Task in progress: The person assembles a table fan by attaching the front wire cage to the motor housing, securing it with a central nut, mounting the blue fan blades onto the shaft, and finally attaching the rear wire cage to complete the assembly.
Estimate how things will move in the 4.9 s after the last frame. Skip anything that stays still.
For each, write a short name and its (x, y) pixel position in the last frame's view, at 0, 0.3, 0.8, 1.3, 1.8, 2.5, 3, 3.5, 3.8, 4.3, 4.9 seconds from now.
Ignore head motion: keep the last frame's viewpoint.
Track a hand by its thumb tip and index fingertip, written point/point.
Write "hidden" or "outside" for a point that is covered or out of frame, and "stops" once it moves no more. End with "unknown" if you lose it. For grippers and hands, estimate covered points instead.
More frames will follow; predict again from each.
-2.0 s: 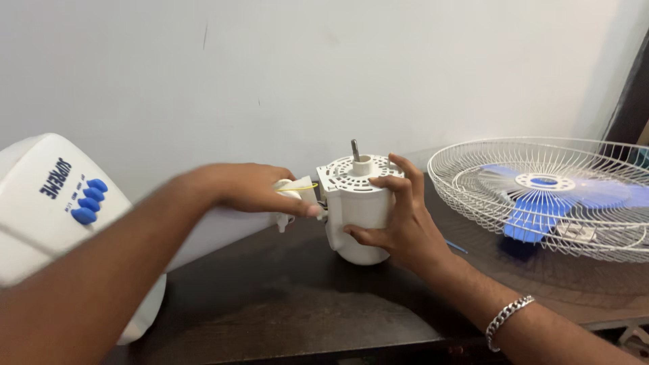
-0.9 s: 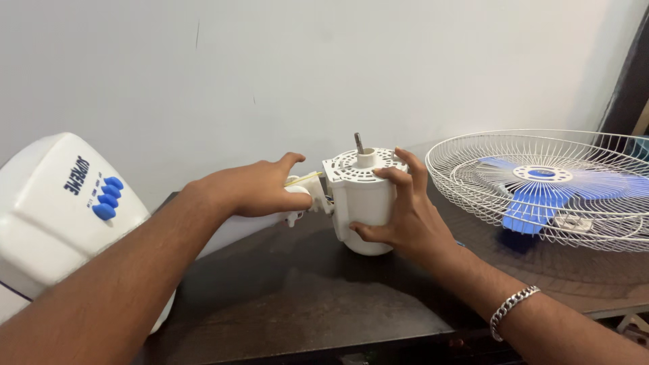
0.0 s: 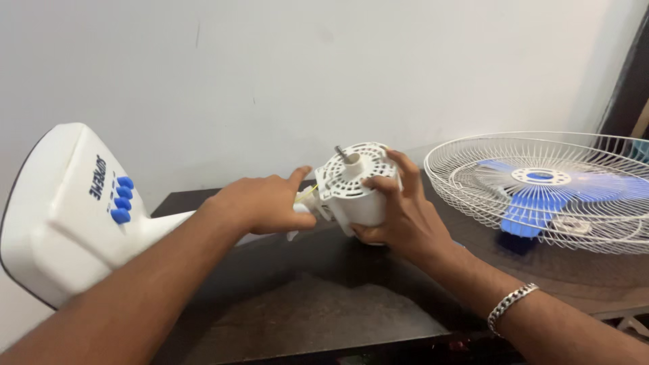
white table fan body with motor housing: (188, 219) (184, 219) (223, 159) (243, 226) (246, 213) stops
left hand: (312, 219)/(304, 157) (305, 219)/(301, 160) (289, 155)/(290, 83) (306, 208)/(310, 150) (334, 185)/(324, 161) (338, 181)/(334, 173) (327, 165)/(328, 179) (324, 162)/(325, 175) (326, 161)/(328, 173) (327, 162)/(325, 168) (331, 155)/(331, 173)
right hand: (355, 230)/(369, 175) (356, 228)/(372, 173) (350, 182)/(390, 126) (354, 229)/(382, 172) (355, 227)/(384, 172) stops

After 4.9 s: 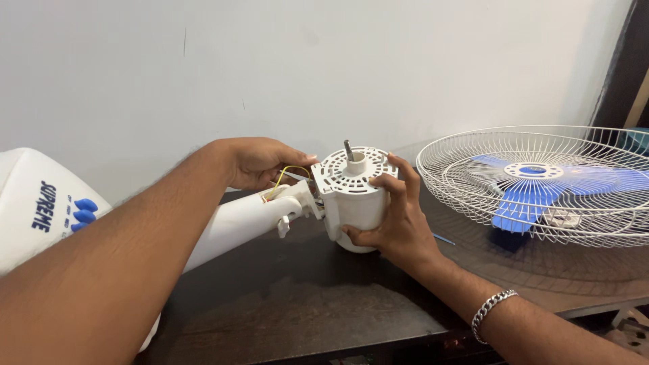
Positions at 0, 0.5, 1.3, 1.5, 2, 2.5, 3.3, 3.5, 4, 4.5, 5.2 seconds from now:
white table fan body with motor housing: (233, 223) (239, 222) (239, 220) (241, 223) (243, 218) (251, 220) (198, 228) (198, 222) (193, 223) (189, 224) (254, 220)
white wire cage with perforated hub: (532, 171) (532, 171) (532, 171) (532, 171) (532, 171) (532, 171) (532, 171) (545, 175) (544, 165) (542, 171) (528, 100)
left hand: (317, 157)/(318, 175) (326, 184)/(321, 184) (329, 182)/(322, 180) (325, 188)/(328, 192) (330, 183)/(323, 184) (350, 197)/(332, 172) (351, 218)/(333, 161) (353, 217)/(335, 159) (357, 216)/(334, 154) (356, 217)/(335, 155) (346, 208)/(322, 158)
right hand: (347, 231)/(376, 176) (348, 230)/(376, 174) (347, 228)/(377, 171) (349, 229)/(378, 171) (349, 228)/(380, 170) (355, 235)/(377, 158) (561, 197)/(571, 185) (562, 205)/(566, 201) (566, 175)/(558, 170) (541, 211)/(553, 176) (564, 168)/(569, 148)

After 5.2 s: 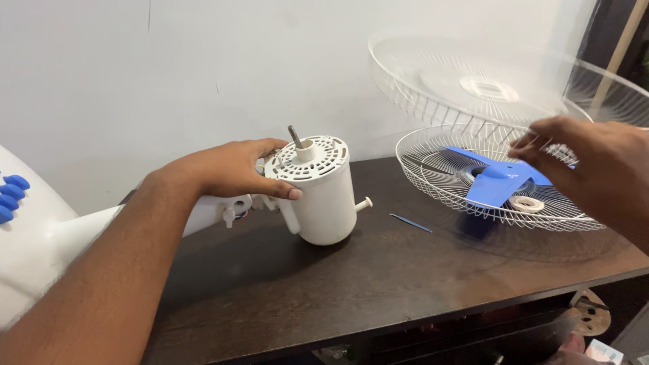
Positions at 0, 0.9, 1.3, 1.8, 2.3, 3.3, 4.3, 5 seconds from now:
white table fan body with motor housing: (203, 213) (215, 185) (227, 157) (195, 163) (181, 195) (164, 214) stops
white wire cage with perforated hub: (489, 89) (421, 26) (375, 75) (319, 120) (308, 142) (311, 145) (308, 140) (311, 152)
left hand: (299, 200)/(281, 148) (202, 218)/(230, 176) (207, 192)/(228, 155) (222, 187)/(210, 139) (203, 197)/(185, 182) (157, 142)/(167, 155) (161, 135)/(169, 148) (164, 133)/(175, 144)
right hand: (521, 160)/(527, 139) (504, 134)/(525, 109) (488, 164)/(495, 138) (466, 196)/(463, 167) (459, 208)/(452, 193) (411, 242)/(381, 207) (403, 239)/(371, 212) (382, 282)/(353, 255)

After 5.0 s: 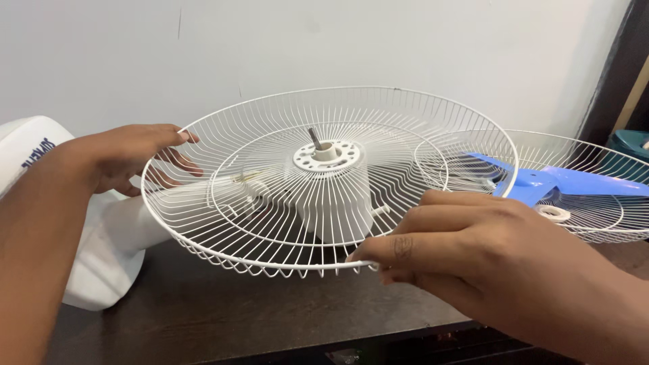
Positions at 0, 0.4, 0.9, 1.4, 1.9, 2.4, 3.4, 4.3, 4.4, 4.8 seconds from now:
white table fan body with motor housing: (193, 206) (193, 206) (193, 206) (193, 206) (193, 206) (193, 206) (168, 232) (166, 253) (167, 254) (163, 257)
white wire cage with perforated hub: (327, 156) (325, 157) (327, 157) (322, 156) (322, 155) (317, 156) (320, 176) (311, 201) stops
left hand: (186, 135)/(197, 145) (183, 138)/(197, 146) (191, 132)/(197, 140) (193, 131)/(204, 141) (177, 164)/(182, 163) (170, 142)/(176, 148) (166, 160)/(172, 159) (142, 198)/(154, 191) (143, 194)/(153, 189) (154, 184)/(160, 182)
right hand: (395, 286)/(367, 258) (388, 285)/(363, 265) (386, 295)/(359, 276) (344, 275)/(311, 254) (420, 247)/(368, 236) (301, 140)/(286, 125) (310, 158)/(299, 155) (303, 179)/(292, 179) stops

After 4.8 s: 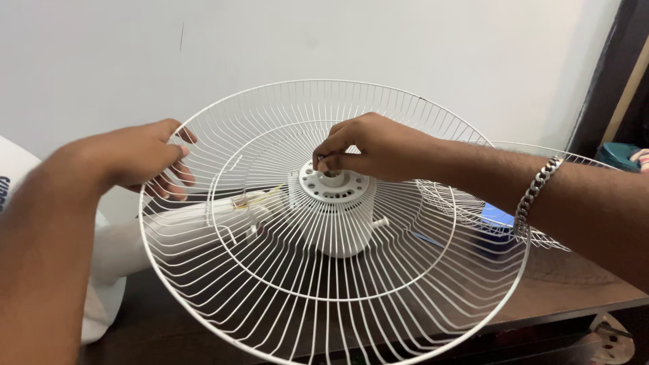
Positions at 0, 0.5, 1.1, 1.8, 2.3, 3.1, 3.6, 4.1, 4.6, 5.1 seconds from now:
white table fan body with motor housing: (186, 229) (185, 232) (190, 219) (208, 202) (209, 201) (198, 218) (207, 204) (215, 203) (225, 170) (203, 183)
white wire cage with perforated hub: (334, 182) (336, 182) (328, 179) (336, 187) (333, 185) (333, 204) (341, 186) (336, 182) (346, 153) (350, 156)
left hand: (185, 149)/(190, 145) (189, 159)/(181, 143) (298, 190)/(292, 146) (300, 208)/(318, 149) (303, 204)/(318, 148) (302, 210)/(314, 170) (309, 199)/(320, 155) (307, 194)/(309, 152) (312, 166)/(324, 120) (269, 97)/(286, 71)
right hand: (328, 165)/(316, 162) (330, 161)/(314, 160) (329, 150)/(311, 154) (327, 173)/(319, 164) (325, 168)/(314, 158) (325, 185)/(310, 175) (335, 171)/(319, 161) (328, 165)/(312, 157) (330, 140)/(326, 128) (338, 144)/(334, 136)

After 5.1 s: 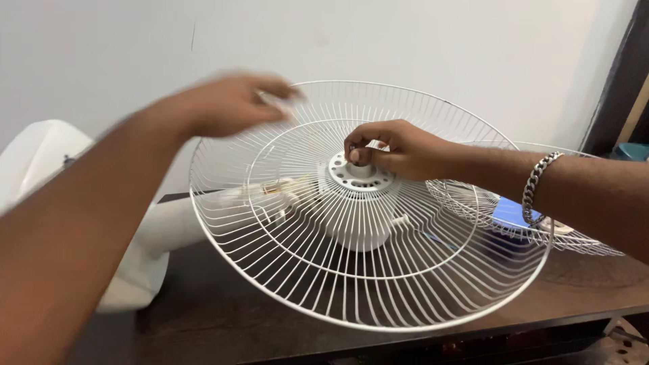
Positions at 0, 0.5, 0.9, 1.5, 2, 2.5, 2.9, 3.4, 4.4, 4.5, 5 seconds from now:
white table fan body with motor housing: (218, 211) (208, 220) (195, 192) (189, 150) (179, 167) (175, 183) (174, 190) (175, 192) stops
white wire cage with perforated hub: (361, 171) (364, 172) (365, 172) (366, 161) (358, 163) (340, 161) (333, 158) (333, 160) (336, 162) (339, 164) (339, 170)
left hand: (282, 120)/(293, 98) (171, 255)/(213, 271) (171, 187)/(172, 180) (156, 127)/(157, 139) (213, 160)/(204, 152) (211, 181)/(207, 172) (203, 186)/(212, 177) (204, 184)/(224, 178) (204, 187)/(215, 178) (204, 194)/(215, 181) (207, 198)/(217, 189)
right hand: (352, 158)/(344, 154) (351, 158)/(344, 157) (362, 157)/(356, 156) (359, 147)/(351, 148) (355, 160)/(341, 149) (323, 159)/(317, 136) (430, 98)/(453, 98) (461, 158)/(456, 136) (455, 159)/(454, 128) (462, 164)/(453, 130) (452, 170)/(452, 142)

